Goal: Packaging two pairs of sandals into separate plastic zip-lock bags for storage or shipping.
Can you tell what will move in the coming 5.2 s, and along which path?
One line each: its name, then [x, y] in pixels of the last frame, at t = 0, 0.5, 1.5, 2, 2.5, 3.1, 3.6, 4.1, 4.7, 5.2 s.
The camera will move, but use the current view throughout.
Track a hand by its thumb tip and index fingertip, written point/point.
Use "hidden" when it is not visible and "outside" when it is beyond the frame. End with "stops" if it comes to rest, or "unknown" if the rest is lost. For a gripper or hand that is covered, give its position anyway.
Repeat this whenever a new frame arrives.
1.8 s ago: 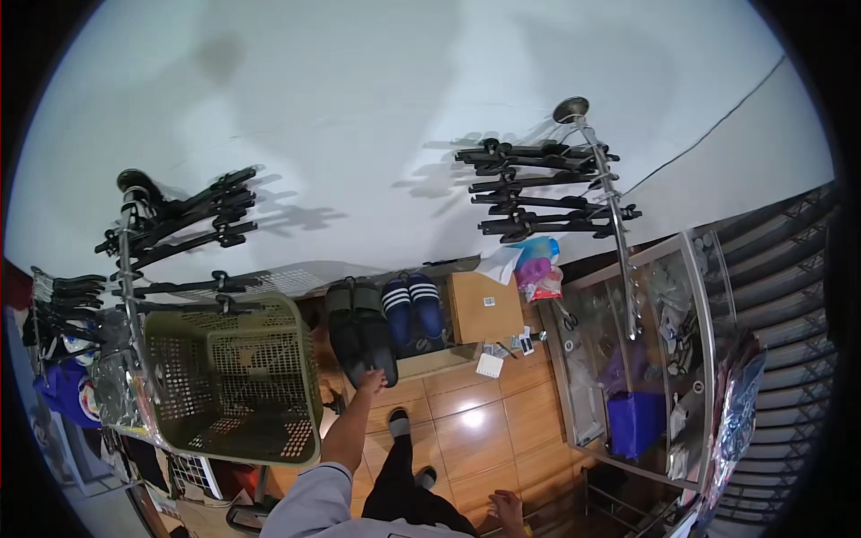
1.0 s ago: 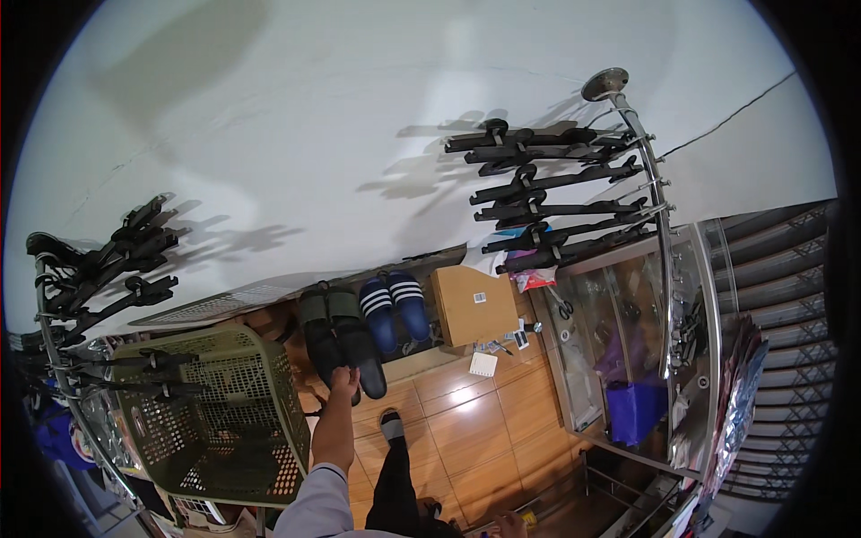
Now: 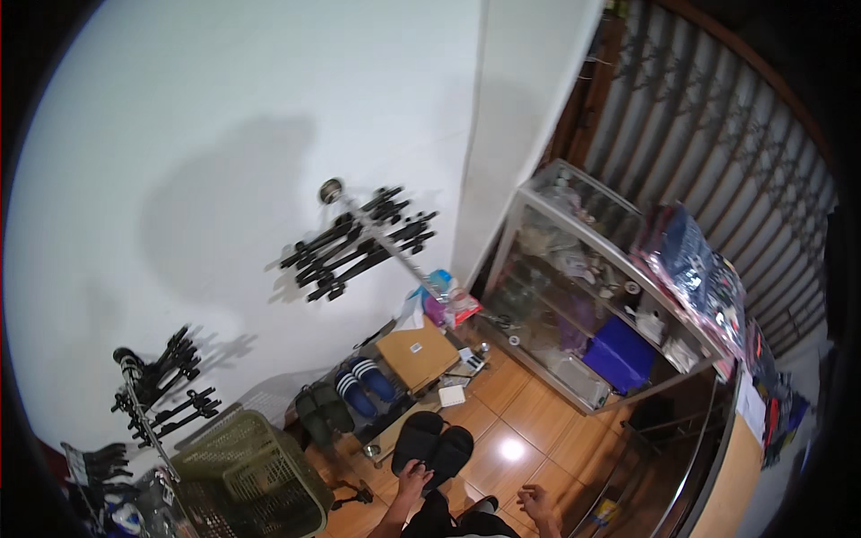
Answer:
pair of black slide sandals: [432, 448] [559, 462] [701, 469] [737, 466] [735, 474] stops
left hand: [421, 465]/[419, 461] [546, 462]/[549, 457] [708, 465]/[703, 466] [741, 467]/[738, 466] [737, 474]/[735, 472] [741, 432]/[738, 431] [719, 382]/[717, 377] [704, 367]/[706, 361] [702, 363]/[703, 361] [717, 343]/[713, 344]
right hand: [520, 492]/[522, 488] [607, 475]/[620, 461] outside outside outside outside [713, 489]/[713, 489] [710, 467]/[715, 461] stops

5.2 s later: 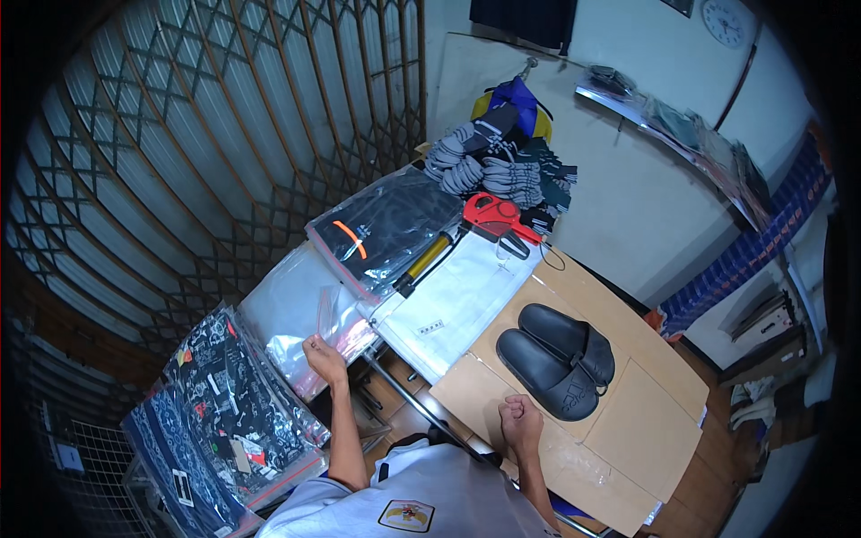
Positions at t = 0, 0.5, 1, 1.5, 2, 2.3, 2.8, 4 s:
clear zip-lock bag with red seal: [304, 312] [457, 368] [574, 426] [646, 449] [700, 465] [692, 474] [690, 473] [683, 465]
left hand: [316, 335]/[317, 338] [492, 376]/[490, 369] [583, 455]/[591, 438] [597, 465]/[613, 456] [657, 439]/[660, 430] [664, 436]/[669, 431] [690, 422]/[692, 415] [683, 409]/[683, 406]
right hand: [505, 405]/[509, 401] [527, 397]/[548, 372] [612, 414]/[615, 404] [665, 459]/[668, 456] [655, 519]/[657, 519] [643, 520]/[649, 518] [659, 500]/[658, 507] [637, 496]/[637, 502]

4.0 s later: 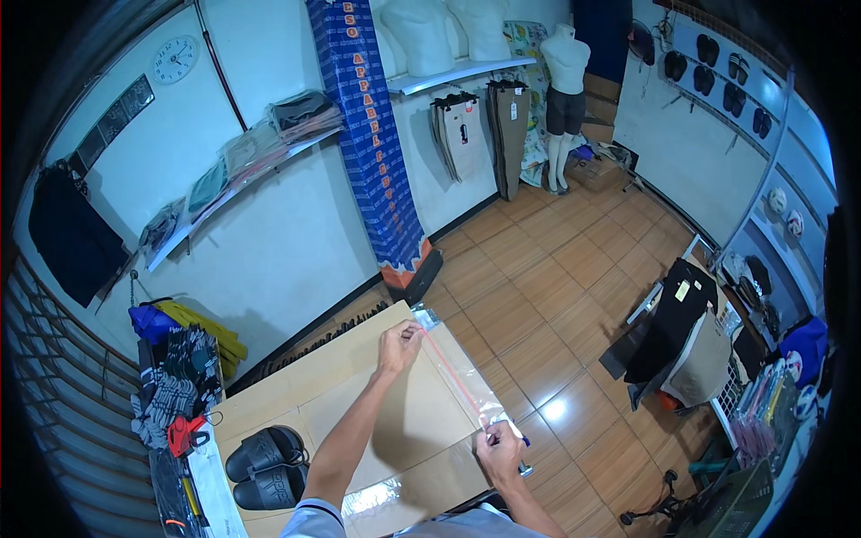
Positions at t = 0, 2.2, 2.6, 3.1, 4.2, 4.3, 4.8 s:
pair of black slide sandals: [269, 469] [274, 467] [313, 459] [330, 451] stops
clear zip-lock bag with red seal: [464, 377] [409, 400] [412, 398] [406, 403] [423, 392] [424, 391] [432, 388]
left hand: [420, 333]/[419, 330] [273, 473]/[269, 465] [313, 463]/[310, 455] [334, 454]/[331, 446] [341, 447]/[339, 440] stops
right hand: [485, 432]/[492, 434] [386, 460]/[394, 460] [385, 441]/[390, 437] [375, 436]/[379, 432] [384, 402]/[386, 397] [383, 398]/[386, 394] [376, 385]/[379, 383]

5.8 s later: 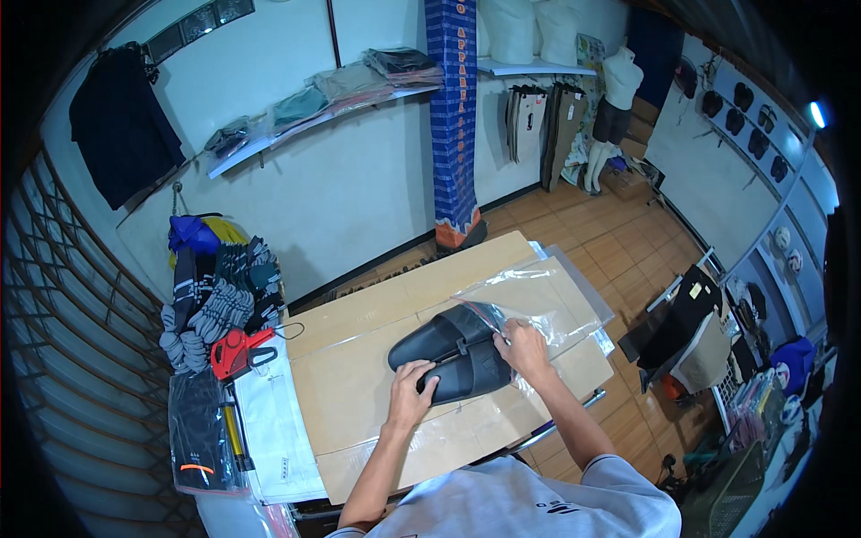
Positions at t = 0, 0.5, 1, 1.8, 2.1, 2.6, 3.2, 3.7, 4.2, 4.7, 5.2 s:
pair of black slide sandals: [452, 354] [453, 352] [452, 351] [453, 351] [453, 351] [454, 349] [457, 347] [464, 342] [466, 340] [474, 336] [482, 331]
left hand: [436, 379]/[433, 365] [433, 381]/[433, 372] [433, 379]/[433, 374] [433, 379]/[434, 374] [433, 378]/[433, 374] [437, 378]/[435, 370] [438, 373]/[412, 356] [445, 369]/[422, 353] [450, 367]/[429, 351] [454, 366]/[432, 349] [461, 359]/[440, 341]
right hand: [500, 336]/[506, 329] [505, 330]/[505, 328] [493, 336]/[502, 330] [513, 345]/[515, 333] [513, 356]/[518, 340] [509, 360]/[516, 352] [511, 358]/[517, 349] [511, 358]/[517, 348] [504, 322]/[512, 318] [493, 320]/[498, 318] [492, 319]/[495, 317]

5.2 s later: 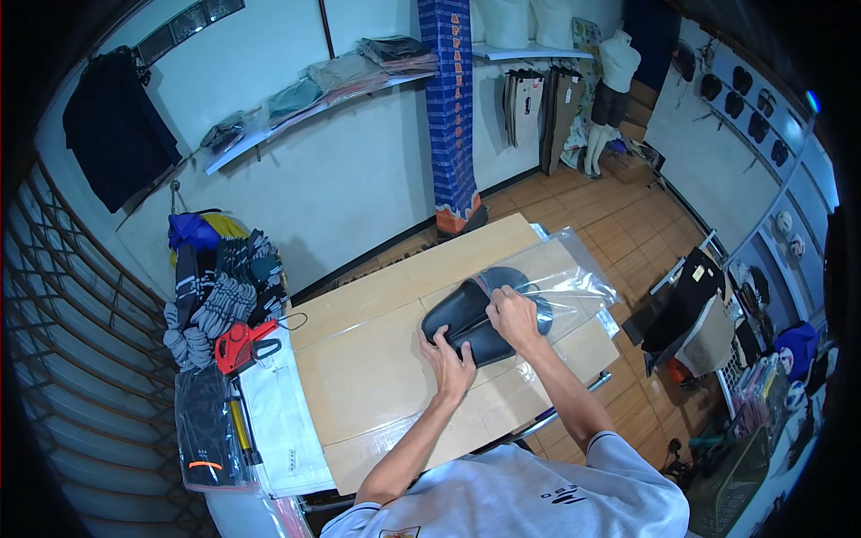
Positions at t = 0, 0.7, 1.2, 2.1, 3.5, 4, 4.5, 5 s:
pair of black slide sandals: [486, 316] [492, 313] [506, 306] [553, 284] [635, 249] [624, 237] [523, 302] [521, 306]
clear zip-lock bag with red seal: [543, 288] [546, 293] [543, 296] [529, 300] [617, 260] [595, 255] [510, 325] [511, 323]
left hand: [465, 344]/[444, 327] [461, 360]/[427, 320] [463, 361]/[436, 317] [510, 339]/[487, 297] [496, 332]/[483, 315] [499, 322]/[487, 315] [444, 377]/[441, 375] [433, 380]/[440, 385]
right hand: [495, 303]/[498, 302] [520, 302]/[526, 302] [613, 314]/[612, 318] [591, 265]/[586, 272] [670, 237]/[668, 242] [658, 223]/[655, 226] [521, 255]/[522, 260] [574, 269]/[572, 267]

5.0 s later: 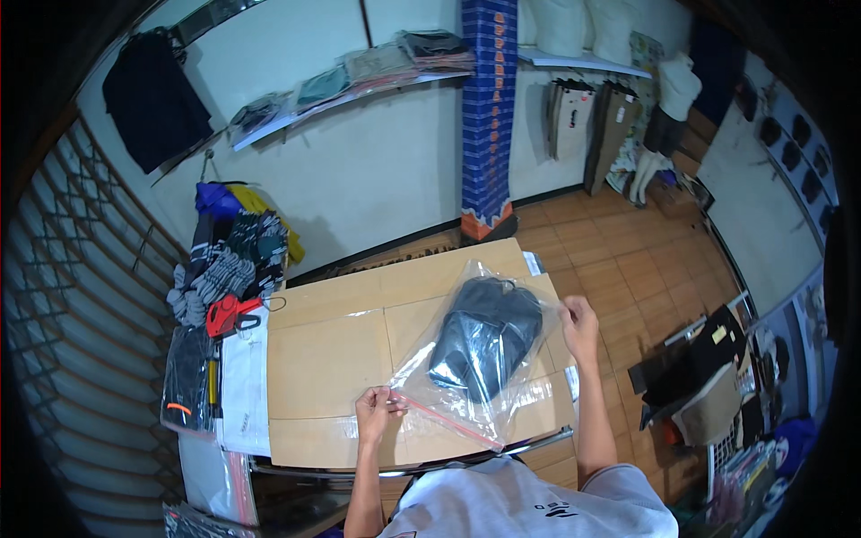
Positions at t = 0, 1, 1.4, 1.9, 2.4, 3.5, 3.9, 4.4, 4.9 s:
left hand: [385, 387]/[391, 393] [391, 377]/[397, 383] [395, 378]/[400, 383] [398, 380]/[401, 384] [406, 385]/[409, 390] [415, 389]/[418, 399] [419, 391]/[421, 402] [425, 396]/[428, 405] [429, 397]/[431, 406]
right hand: [563, 310]/[562, 308] [509, 438]/[503, 441] [509, 435]/[502, 437] [507, 435]/[501, 435] [505, 434]/[499, 433] [494, 428]/[487, 429] [487, 427]/[482, 428] [482, 426]/[478, 424] [475, 423]/[472, 424]

